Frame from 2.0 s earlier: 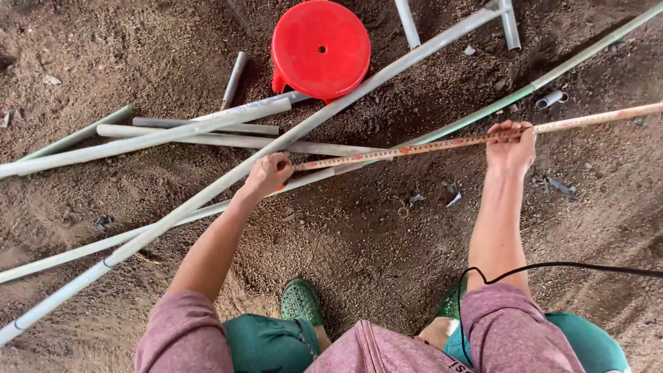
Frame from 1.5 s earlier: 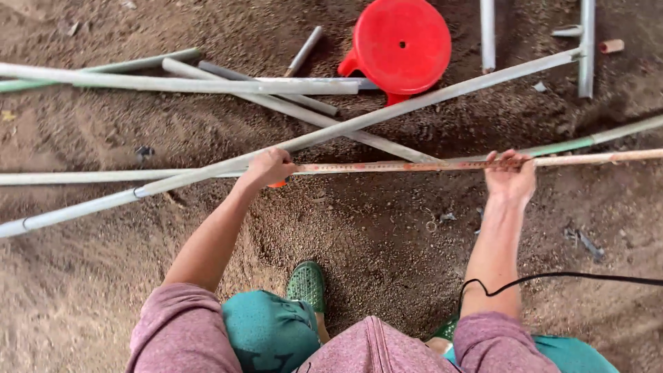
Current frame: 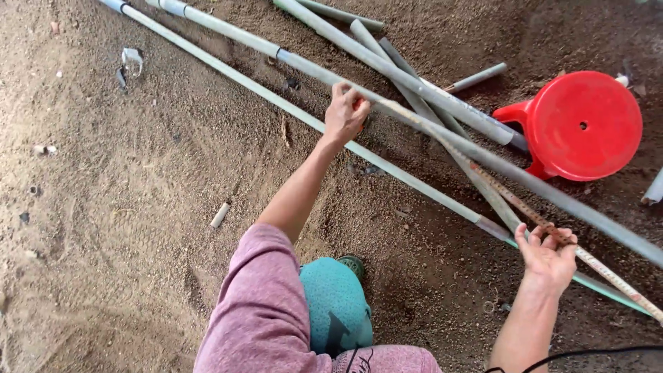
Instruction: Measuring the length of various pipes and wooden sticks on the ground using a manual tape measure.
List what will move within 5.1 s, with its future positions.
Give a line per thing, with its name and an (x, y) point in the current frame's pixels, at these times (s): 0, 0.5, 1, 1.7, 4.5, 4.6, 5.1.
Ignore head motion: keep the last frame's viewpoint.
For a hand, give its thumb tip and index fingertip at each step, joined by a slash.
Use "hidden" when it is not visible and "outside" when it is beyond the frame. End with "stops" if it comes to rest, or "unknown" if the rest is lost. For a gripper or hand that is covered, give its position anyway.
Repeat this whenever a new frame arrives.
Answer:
orange tape measure: (357, 116) (332, 164) (325, 179) (356, 202) (368, 186) (351, 164) (334, 154)
left hand: (366, 102)/(361, 106) (350, 155)/(346, 156) (337, 169)/(333, 169) (363, 191)/(356, 195) (362, 171)/(372, 173) (340, 147)/(353, 146) (322, 145)/(327, 141)
right hand: (574, 239)/(573, 238) (565, 260)/(559, 256) (567, 249)/(560, 244) (625, 276)/(615, 269) unknown

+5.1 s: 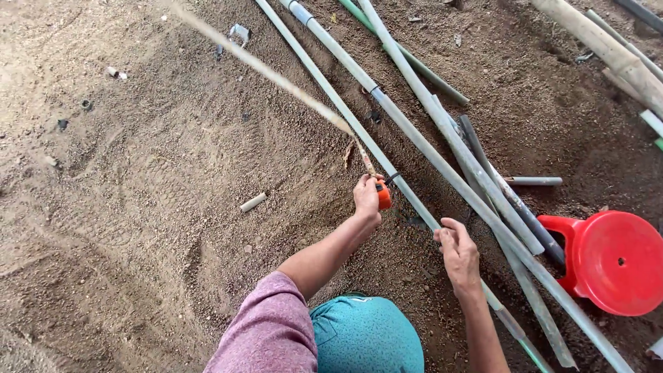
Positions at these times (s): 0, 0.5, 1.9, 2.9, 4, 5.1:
orange tape measure: (382, 195) (392, 215) (411, 231) (423, 286) (445, 326) (434, 242)
left hand: (375, 182)/(381, 181) (385, 204)/(389, 201) (402, 216)/(404, 216) (393, 228)/(392, 232) (302, 138)/(306, 134) (332, 96)/(333, 90)
right hand: (445, 229)/(443, 221) (403, 225)/(410, 213) (419, 236)/(415, 232) (421, 271)/(413, 266) (437, 309)/(428, 308) (429, 227)/(424, 223)

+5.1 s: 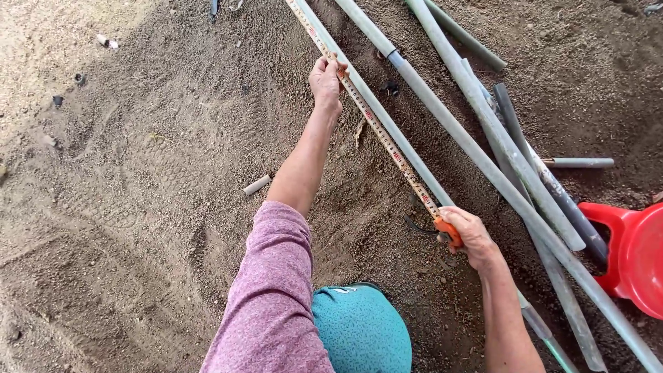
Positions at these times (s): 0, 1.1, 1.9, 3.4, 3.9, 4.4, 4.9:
orange tape measure: (448, 230) (470, 236) (493, 259) (486, 258) (487, 276) (456, 267) (441, 233)
very long pale green jointed pipe: (537, 323) (540, 315) (552, 334) (542, 320) (548, 319) stops
left hand: (336, 60)/(338, 53) (351, 77)/(353, 76) (351, 76)/(353, 75) (349, 75)/(353, 76) (372, 91)/(370, 94) (403, 142)/(402, 142) (351, 124)/(352, 132)
right hand: (443, 214)/(438, 208) (464, 217)/(456, 213) (488, 244)/(487, 245) (483, 245)/(477, 245) (483, 263)/(477, 259) (458, 261)/(450, 251) (449, 229)/(449, 218)

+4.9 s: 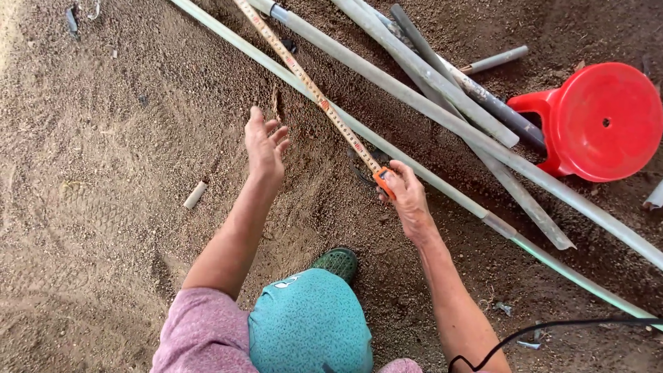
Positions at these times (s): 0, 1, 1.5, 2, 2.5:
orange tape measure: (384, 182) (374, 171) (371, 157) (356, 160) (306, 136)
left hand: (255, 106)/(266, 114) (353, 181)/(348, 159) (368, 181)/(363, 147) (363, 180)/(355, 149) (320, 155)/(302, 131)
right hand: (388, 176)/(389, 165) (387, 169)/(383, 140) (372, 166)/(400, 128) (372, 165)/(386, 134) (383, 165)/(385, 135)

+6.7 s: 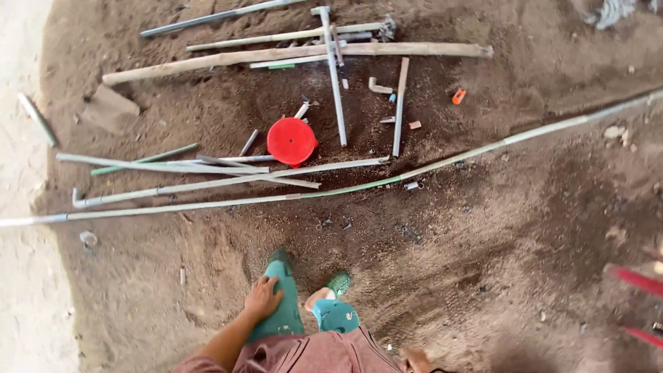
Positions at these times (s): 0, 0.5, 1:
left hand: (283, 290)/(279, 277) (270, 305)/(271, 307) (273, 228)/(273, 225)
right hand: (397, 340)/(400, 359) (421, 292)/(421, 297) (422, 239)/(425, 248)

